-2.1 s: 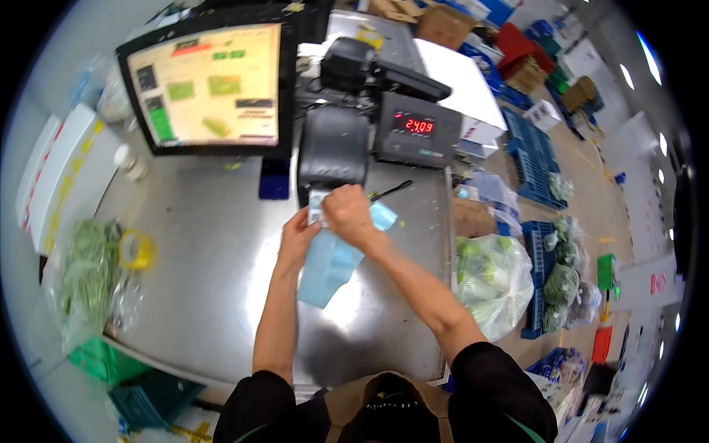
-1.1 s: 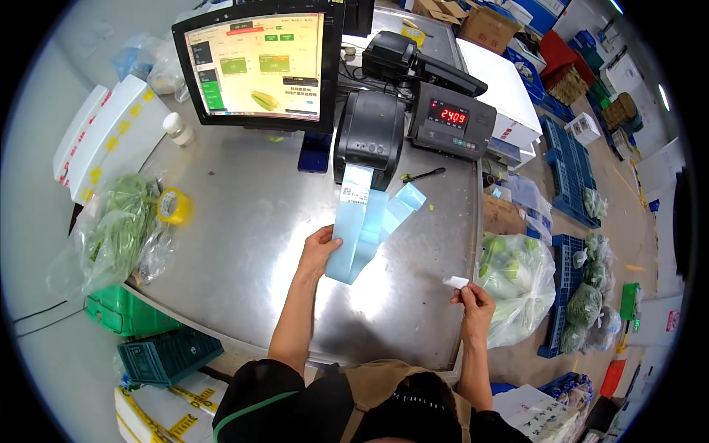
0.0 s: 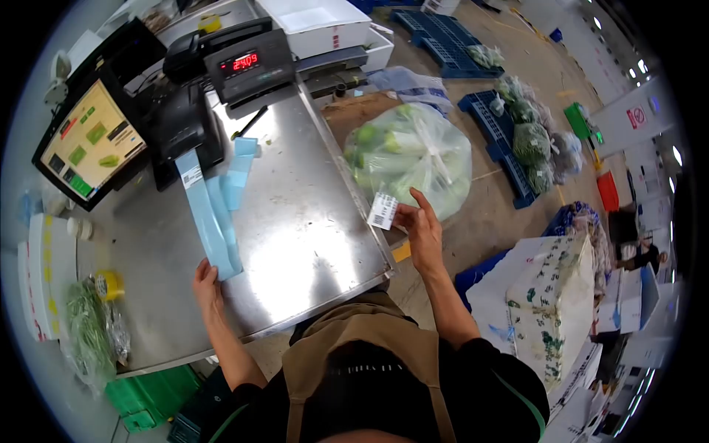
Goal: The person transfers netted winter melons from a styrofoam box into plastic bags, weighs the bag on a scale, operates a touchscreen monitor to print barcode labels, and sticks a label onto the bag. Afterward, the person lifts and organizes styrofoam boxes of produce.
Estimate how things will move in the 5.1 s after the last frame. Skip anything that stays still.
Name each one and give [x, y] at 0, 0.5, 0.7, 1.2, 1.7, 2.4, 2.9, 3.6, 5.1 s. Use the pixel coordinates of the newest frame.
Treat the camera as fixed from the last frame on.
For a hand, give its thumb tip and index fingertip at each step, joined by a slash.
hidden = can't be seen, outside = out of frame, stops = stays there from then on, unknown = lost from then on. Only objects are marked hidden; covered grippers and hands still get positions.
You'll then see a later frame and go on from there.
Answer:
white barcode label: [382, 210] [460, 227] [480, 231] [469, 233] [430, 211] [505, 169] [481, 149] hidden [442, 166]
left hand: [214, 268]/[208, 259] [292, 272]/[284, 264] [340, 264]/[334, 257] [348, 256]/[346, 249] [285, 248]/[284, 243] [382, 216]/[382, 212] [452, 204]/[449, 201] [453, 158]/[436, 133] [414, 161]/[412, 162]
right hand: [421, 210]/[412, 193] [495, 223]/[480, 204] [513, 226]/[496, 207] [504, 225]/[489, 208] [441, 201]/[442, 184] [512, 170]/[517, 160] [486, 149]/[489, 143] [465, 138]/[470, 125] [519, 184]/[515, 187]

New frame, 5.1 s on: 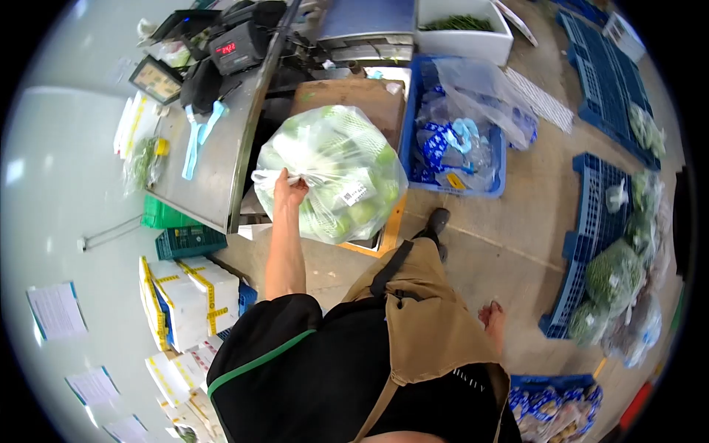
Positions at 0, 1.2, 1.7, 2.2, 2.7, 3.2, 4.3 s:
white barcode label: [353, 193] hidden hidden hidden hidden [652, 196] hidden
large tied bag of netted melons: [331, 174] [346, 160] [440, 140] [603, 167] [631, 184] [630, 204] [624, 201]
small tied bag of greens: [616, 197] [616, 197] [616, 197] [617, 194] [647, 252] [646, 246] hidden
left hand: [283, 170]/[294, 169] [315, 150]/[308, 156] [440, 136]/[428, 138] [627, 148]/[620, 155] [650, 190]/[647, 188] [645, 209]/[643, 208] [545, 267]/[542, 265]
right hand: [495, 303]/[493, 301] [536, 238]/[533, 239] [589, 216]/[588, 216] [614, 190]/[614, 192] [648, 246]/[648, 246] [649, 253]/[648, 253] [610, 212]/[607, 212]

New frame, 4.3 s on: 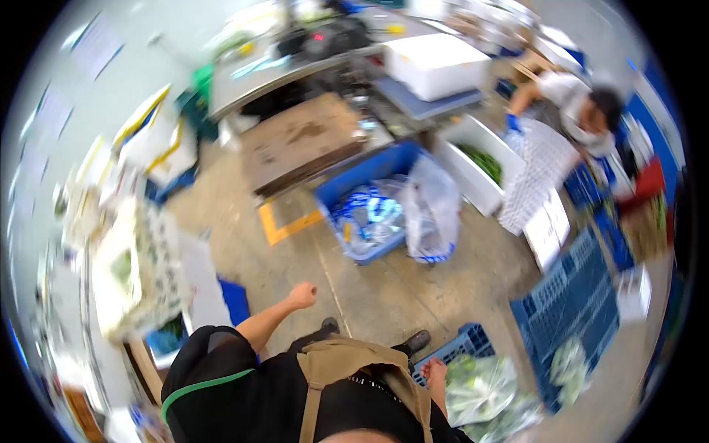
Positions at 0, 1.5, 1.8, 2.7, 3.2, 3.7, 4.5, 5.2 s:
left hand: [312, 299]/[313, 297] [216, 196]/[218, 195] [205, 189]/[207, 188] [185, 130]/[186, 131] [209, 70]/[210, 71] [247, 46]/[248, 48] [253, 42]/[253, 42] [253, 42]/[253, 42]
right hand: [432, 359]/[430, 358] [278, 165]/[280, 168] [232, 132]/[235, 133] [222, 97]/[223, 95] [228, 89]/[229, 88] [241, 37]/[243, 32] [269, 13]/[271, 7] [252, 47]/[256, 43]

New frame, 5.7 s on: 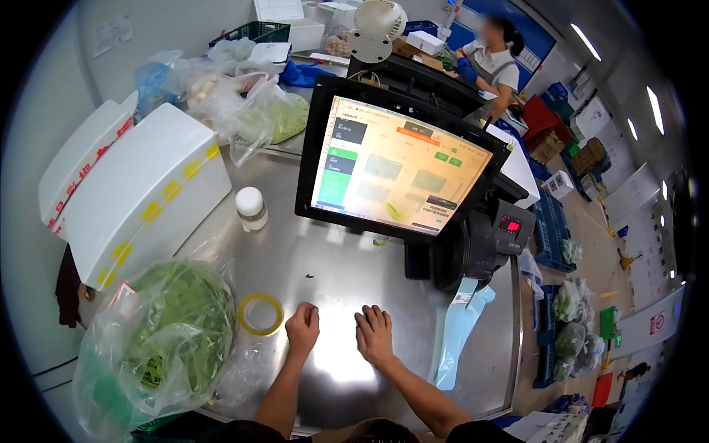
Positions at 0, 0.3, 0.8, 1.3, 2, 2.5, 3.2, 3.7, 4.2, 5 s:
translucent plastic bag: hidden hidden hidden hidden hidden hidden outside [430, 439] outside outside
left hand: [315, 309]/[312, 310] [313, 324]/[311, 321] outside [297, 435]/[283, 429] [359, 439]/[354, 430] [417, 417]/[414, 405] [420, 432]/[422, 430] [412, 427]/[410, 417] outside [433, 440]/[428, 433]
right hand: [360, 329]/[359, 315] [362, 331]/[361, 319] [368, 355]/[367, 343] [384, 423]/[379, 415] [379, 442]/[377, 435] outside [428, 440]/[423, 435] outside outside outside

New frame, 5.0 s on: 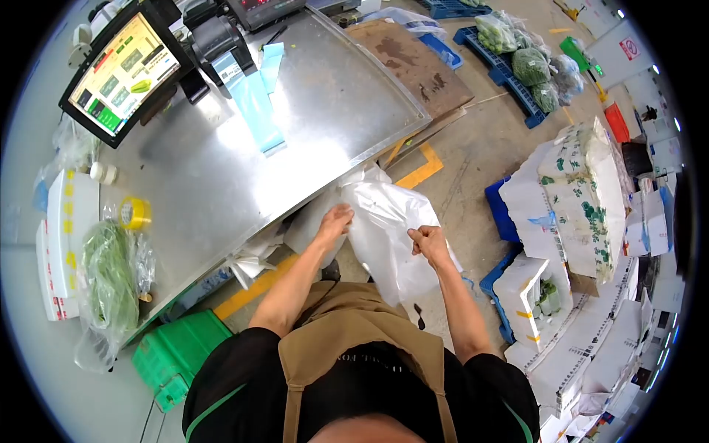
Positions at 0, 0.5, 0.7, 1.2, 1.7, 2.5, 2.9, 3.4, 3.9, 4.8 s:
translucent plastic bag: [395, 235] [369, 204] [365, 214] [394, 266] [500, 252] [551, 191] [546, 173] [534, 125] [574, 105] [560, 106]
left hand: [352, 211]/[348, 207] [354, 196]/[352, 197] [365, 231]/[360, 230] [406, 269]/[404, 267] [507, 249]/[501, 250] [578, 182]/[580, 176] [550, 152]/[543, 155] [520, 105]/[521, 109] [574, 89]/[572, 90] [561, 88]/[555, 88]
right hand: [409, 231]/[413, 241] [394, 239]/[399, 246] [398, 235]/[403, 237] [411, 258]/[410, 220] [533, 272]/[545, 251] [560, 208]/[557, 210] [545, 156]/[545, 160] [538, 144]/[540, 149] [577, 111]/[584, 103] [579, 169]/[582, 163]

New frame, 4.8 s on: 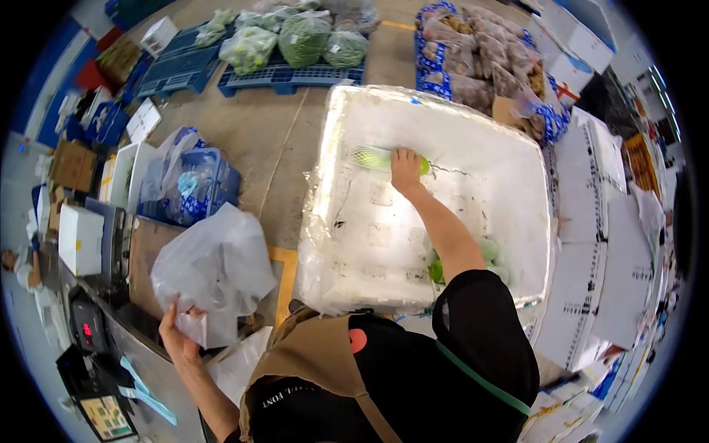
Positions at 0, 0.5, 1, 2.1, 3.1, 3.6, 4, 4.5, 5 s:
translucent plastic bag: [214, 271] [219, 265] [200, 315] [228, 273] [161, 357] [240, 314] [256, 295] [224, 282] [195, 305]
netted green winter melon: [391, 161] [411, 168] [221, 287] [239, 262] hidden hidden hidden hidden hidden
netted green winter melon: [479, 251] [479, 251] hidden [470, 206] [206, 274] hidden hidden hidden hidden
netted green winter melon: [454, 272] [454, 272] [454, 272] [454, 272] [454, 272] [454, 272] [459, 273] [455, 280] [455, 220]
left hand: [170, 305]/[176, 294] [186, 284]/[189, 276] [177, 335]/[188, 333] [184, 303]/[191, 291] [136, 370]/[134, 328] [187, 324]/[189, 333] [207, 314]/[208, 324] [207, 308]/[207, 312] [194, 314]/[189, 298]
right hand: [399, 169]/[397, 155] [408, 184]/[408, 167] [217, 280]/[224, 288] [470, 218]/[471, 187] [222, 309]/[196, 304] [442, 244]/[429, 217] [456, 288]/[439, 266] [464, 288]/[451, 268] [492, 234]/[510, 193]

